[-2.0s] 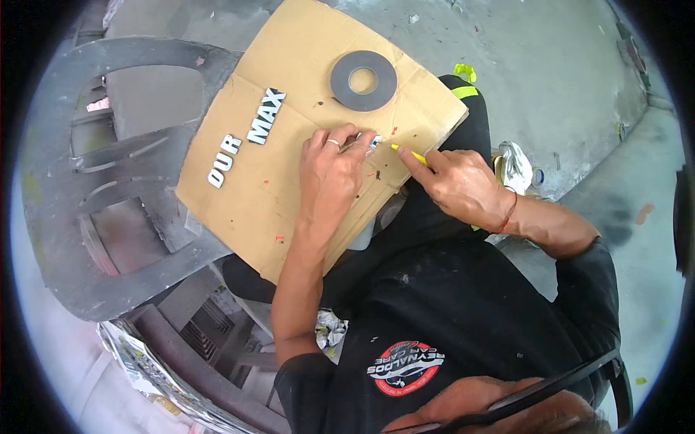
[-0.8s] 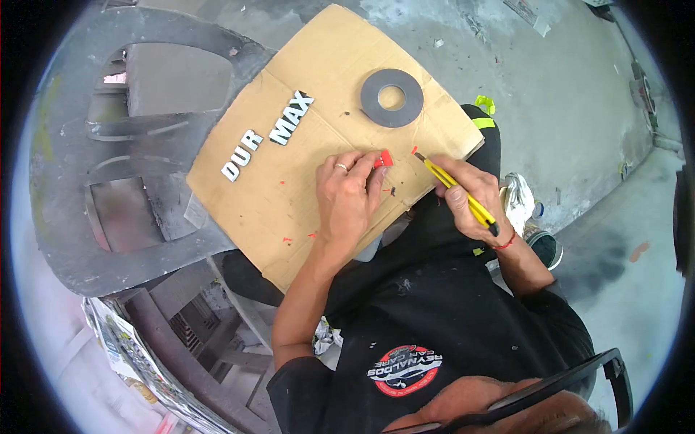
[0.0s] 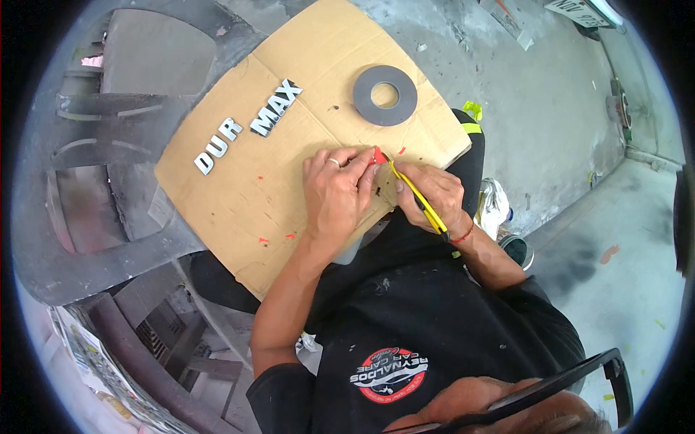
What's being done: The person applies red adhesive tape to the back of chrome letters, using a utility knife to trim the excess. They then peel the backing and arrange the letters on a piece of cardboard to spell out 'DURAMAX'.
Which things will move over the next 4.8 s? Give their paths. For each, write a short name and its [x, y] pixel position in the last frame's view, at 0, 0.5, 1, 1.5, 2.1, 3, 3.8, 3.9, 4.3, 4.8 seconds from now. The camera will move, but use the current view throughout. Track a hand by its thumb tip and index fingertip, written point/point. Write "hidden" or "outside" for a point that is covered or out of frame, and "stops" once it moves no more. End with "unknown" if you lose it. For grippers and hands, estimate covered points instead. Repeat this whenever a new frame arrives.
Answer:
left hand: [374, 169]/[371, 152] [372, 168]/[369, 152] [373, 168]/[373, 152] [372, 167]/[370, 152] [371, 167]/[370, 152] [372, 166]/[371, 151] [364, 171]/[370, 153] [362, 171]/[371, 153] stops

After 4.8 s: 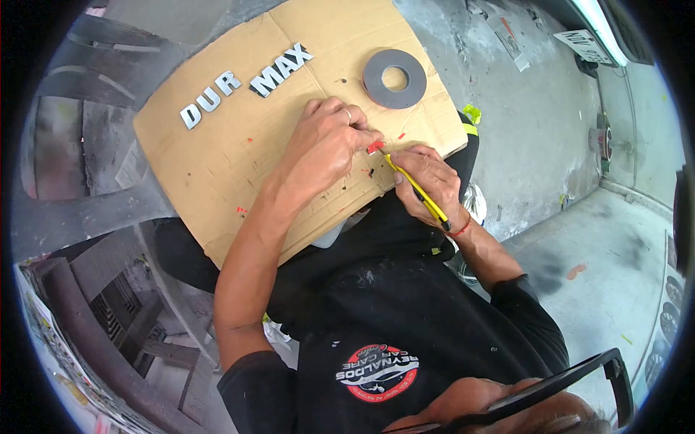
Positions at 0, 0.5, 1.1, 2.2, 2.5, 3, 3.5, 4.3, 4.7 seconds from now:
yellow utility knife: [419, 192] [418, 191] [414, 192] [448, 213] [446, 235] [423, 255] [425, 253] [463, 215] [460, 205]
chrome letter A: [375, 146] [375, 146] [374, 146] [357, 138] [352, 136] [352, 136] [352, 136] [361, 135] [360, 153]
left hand: [357, 144]/[377, 139] [358, 144]/[376, 138] [358, 143]/[375, 138] [379, 167]/[388, 143] [369, 216]/[382, 202] [338, 233]/[346, 217] [341, 240]/[348, 222] [342, 146]/[360, 115] [359, 165]/[359, 144]
right hand: [397, 172]/[395, 161] [398, 171]/[394, 160] [396, 173]/[390, 160] [418, 204]/[407, 190] [410, 236]/[398, 219] [383, 261]/[370, 242] [385, 253]/[373, 234] [438, 196]/[426, 179] [437, 189]/[430, 161]

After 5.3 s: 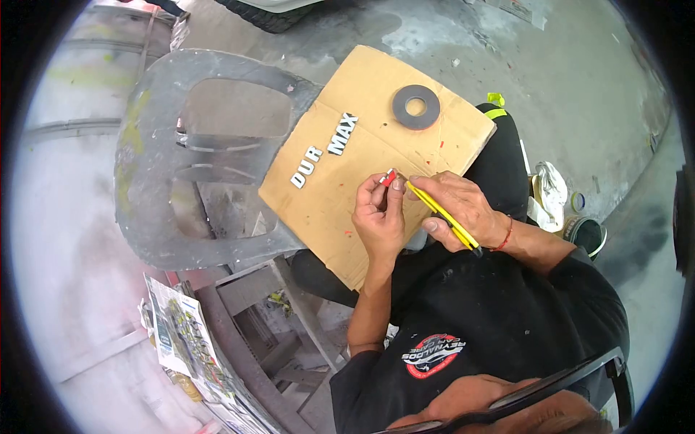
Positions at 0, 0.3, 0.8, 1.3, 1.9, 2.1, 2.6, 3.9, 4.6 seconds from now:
yellow utility knife: [442, 215] [442, 213] [445, 217] [445, 178] [432, 188] [436, 177] [440, 168] [329, 130] [329, 132]
chrome letter A: [389, 178] [392, 180] [402, 189] [403, 193] [400, 187] [404, 178] [400, 175] [317, 138] [324, 142]
left hand: [395, 182]/[386, 175] [399, 184]/[389, 176] [409, 192]/[386, 188] [392, 188]/[398, 179] [379, 180]/[399, 188] [384, 179]/[405, 191] [389, 186]/[388, 173] [314, 171]/[289, 157] [321, 165]/[304, 154]
right hand: [423, 217]/[413, 177] [426, 209]/[409, 178] [426, 204]/[411, 178] [419, 186]/[418, 176] [413, 187]/[410, 177] [412, 183]/[408, 168] [409, 176]/[403, 164] [329, 133]/[320, 129] [333, 144]/[319, 133]

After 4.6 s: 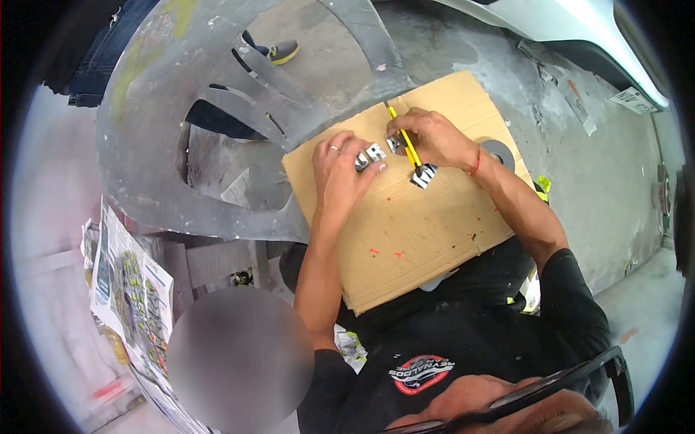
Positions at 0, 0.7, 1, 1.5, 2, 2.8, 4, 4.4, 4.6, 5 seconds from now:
yellow utility knife: [405, 138] [430, 133] [475, 143] [475, 222] [450, 213] [447, 207] [452, 205] [443, 205] [448, 207] [457, 209]
chrome letter M: [421, 178] [421, 178] [436, 177] [445, 214] [441, 206] stops
chrome letters AX: [430, 170] [430, 170] [445, 159] [456, 194] [453, 193] stops
left hand: [377, 167]/[364, 144] [382, 167]/[366, 146] [432, 191]/[429, 174] [438, 222]/[431, 206] [431, 218]/[431, 206] [428, 216]/[429, 205] stops
right hand: [402, 153]/[394, 133] [423, 153]/[417, 128] [478, 177]/[466, 129] [486, 239]/[479, 209] [468, 239]/[456, 208] [464, 236]/[454, 204] [470, 238]/[460, 204] [462, 233]/[450, 203] [461, 240]/[450, 209] [473, 243]/[465, 207]

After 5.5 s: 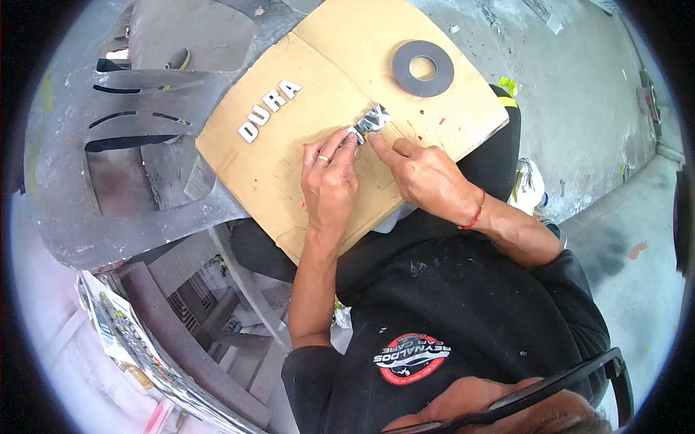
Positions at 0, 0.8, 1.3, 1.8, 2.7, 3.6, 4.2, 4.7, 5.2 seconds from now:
yellow utility knife: [369, 137] [374, 88] [441, 95] [451, 129] [424, 146] [408, 152] [407, 151] [422, 153] [406, 153]
chrome letter M: [355, 135] [339, 162] [350, 159] [376, 142] [387, 147] [391, 153] stops
chrome letters AX: [375, 118] [365, 108] [370, 99] stops
left hand: [350, 152]/[353, 135] [326, 189]/[318, 173] [357, 169]/[342, 140] [370, 152]/[357, 132] [386, 164]/[386, 149] stops
right hand: [401, 171]/[378, 134] [387, 116]/[369, 93] [433, 130]/[426, 98] [446, 160]/[439, 133] [437, 182]/[431, 142] [432, 187]/[420, 151] [433, 192]/[421, 153] [446, 197]/[434, 152] [430, 190]/[420, 150]

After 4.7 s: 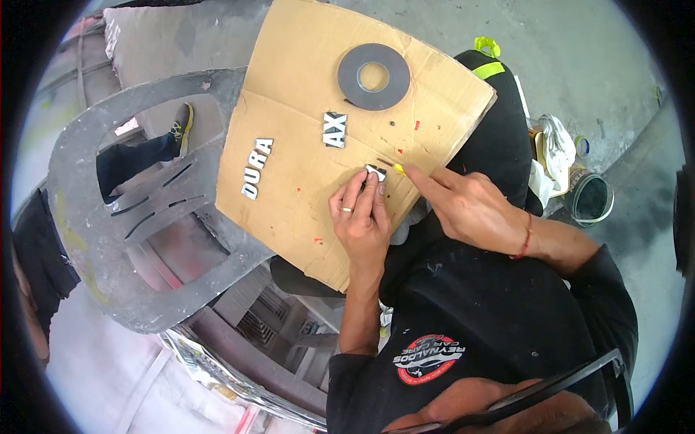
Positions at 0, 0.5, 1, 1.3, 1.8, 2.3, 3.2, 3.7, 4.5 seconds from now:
yellow utility knife: [401, 170] [385, 174] [385, 173] [388, 177] [388, 172] [388, 175] [386, 174] [411, 190] [394, 186]
right hand: [439, 208]/[411, 167] [422, 204]/[397, 168] [422, 202]/[397, 169] [429, 209]/[403, 176] [426, 203]/[401, 168] [425, 209]/[399, 174] [423, 205]/[394, 171] [446, 224]/[421, 185] [430, 221]/[407, 184]

